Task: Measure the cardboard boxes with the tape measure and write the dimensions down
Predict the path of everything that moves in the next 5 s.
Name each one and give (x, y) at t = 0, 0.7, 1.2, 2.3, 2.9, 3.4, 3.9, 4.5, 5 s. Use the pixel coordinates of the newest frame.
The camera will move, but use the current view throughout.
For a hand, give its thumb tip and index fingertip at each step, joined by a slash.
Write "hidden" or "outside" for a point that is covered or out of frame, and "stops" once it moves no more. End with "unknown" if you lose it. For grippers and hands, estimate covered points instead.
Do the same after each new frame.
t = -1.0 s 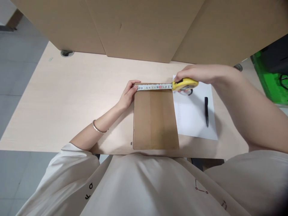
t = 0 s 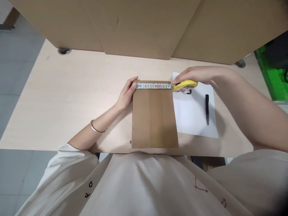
small brown cardboard box: (154, 114) (154, 114) (149, 104) (149, 110) (148, 110) (148, 110) (148, 110) (148, 112) (152, 104)
yellow tape measure: (185, 86) (186, 80) (197, 94) (170, 91) (183, 93) (194, 94) (195, 95) (189, 96) (174, 95)
left hand: (136, 82)/(138, 78) (131, 143)/(127, 130) (122, 111)/(116, 104) (119, 83)/(124, 87) (120, 86)/(124, 87) (120, 85)/(124, 87) (116, 83)/(123, 86) (118, 123)/(122, 96) (146, 135)/(136, 111)
right hand: (169, 82)/(175, 88) (176, 71)/(173, 80) (189, 81)/(186, 87) (152, 89)/(163, 93) unknown

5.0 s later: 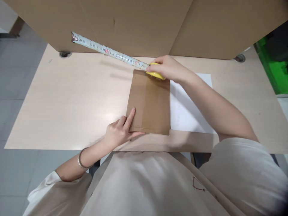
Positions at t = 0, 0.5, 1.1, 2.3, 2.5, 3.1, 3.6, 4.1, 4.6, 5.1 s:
yellow tape measure: (171, 91) (158, 90) stops
black pen: (204, 106) (204, 106) (206, 99) (201, 126) (200, 126) (199, 126) (202, 126) (200, 127) stops
left hand: (145, 133)/(135, 110) (144, 131)/(138, 110) (165, 149)/(170, 150) (174, 151)/(170, 131) (173, 151)/(168, 132) (173, 149)/(172, 132) (173, 149)/(172, 132) (172, 148)/(172, 132) stops

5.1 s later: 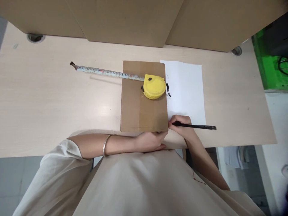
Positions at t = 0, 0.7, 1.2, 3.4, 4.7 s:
yellow tape measure: (154, 86) (154, 86) (152, 87) (169, 91) (222, 49)
black pen: (194, 126) (185, 99) hidden hidden (178, 111)
left hand: (168, 146)/(167, 127) (165, 145)/(164, 129) (160, 147)/(165, 144) (139, 106)/(132, 79) (117, 41)/(121, 50)
right hand: (166, 121)/(173, 128) (179, 106)/(185, 114) (147, 97)/(151, 68) (171, 84)/(161, 79) (196, 43)/(201, 54)

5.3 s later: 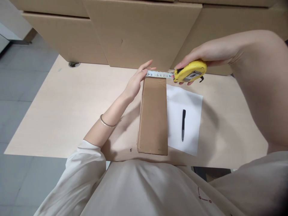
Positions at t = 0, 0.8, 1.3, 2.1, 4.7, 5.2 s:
small brown cardboard box: (154, 113) (154, 113) (154, 113) (154, 113) (153, 120) (153, 120)
yellow tape measure: (190, 73) (181, 73) (182, 72) (182, 71) (165, 90) (169, 90)
left hand: (145, 66)/(152, 62) (147, 64)/(154, 71) (149, 65)/(154, 71) (149, 64)/(154, 71) (132, 87)/(138, 85) (138, 87)/(141, 88)
right hand: (170, 67)/(171, 79) (166, 69)/(167, 75) (162, 70)/(166, 76) (169, 65)/(169, 70) (148, 88)/(157, 86) unknown

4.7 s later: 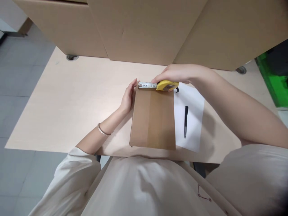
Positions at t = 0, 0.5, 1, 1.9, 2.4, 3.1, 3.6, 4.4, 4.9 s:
small brown cardboard box: (154, 116) (154, 117) (154, 117) (154, 117) (154, 115) (144, 112) (151, 112) (150, 115) (150, 115)
yellow tape measure: (167, 86) (171, 86) (175, 86) (186, 91) (185, 92) (193, 111) (193, 149) (173, 98) (182, 98)
left hand: (132, 82)/(139, 80) (139, 82)/(142, 83) (140, 82)/(142, 85) (141, 81)/(142, 83) (135, 151)/(132, 118) (98, 130)/(103, 110) (125, 101)/(125, 92) (120, 85)/(129, 90) (124, 89)/(129, 92)

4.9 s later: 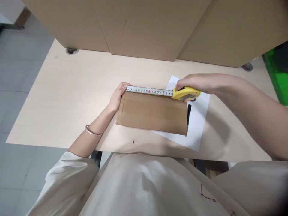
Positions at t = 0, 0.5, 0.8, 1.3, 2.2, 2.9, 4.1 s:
yellow tape measure: (186, 94) (205, 99) (201, 100) (203, 103) (174, 106) (176, 97) (176, 97)
black pen: (189, 118) (189, 118) (189, 118) (189, 118) hidden (202, 117) (244, 134)
left hand: (126, 84)/(131, 87) (126, 84)/(131, 87) (126, 84)/(131, 88) (116, 80)/(130, 83) (93, 82)/(94, 84) (157, 129)/(166, 126) (158, 135)/(165, 134)
right hand: (170, 89)/(179, 97) (189, 92)/(197, 99) (185, 95)/(193, 102) (186, 98)/(192, 104) (165, 108)/(166, 97) (198, 114)/(195, 114) (188, 124)/(187, 116)

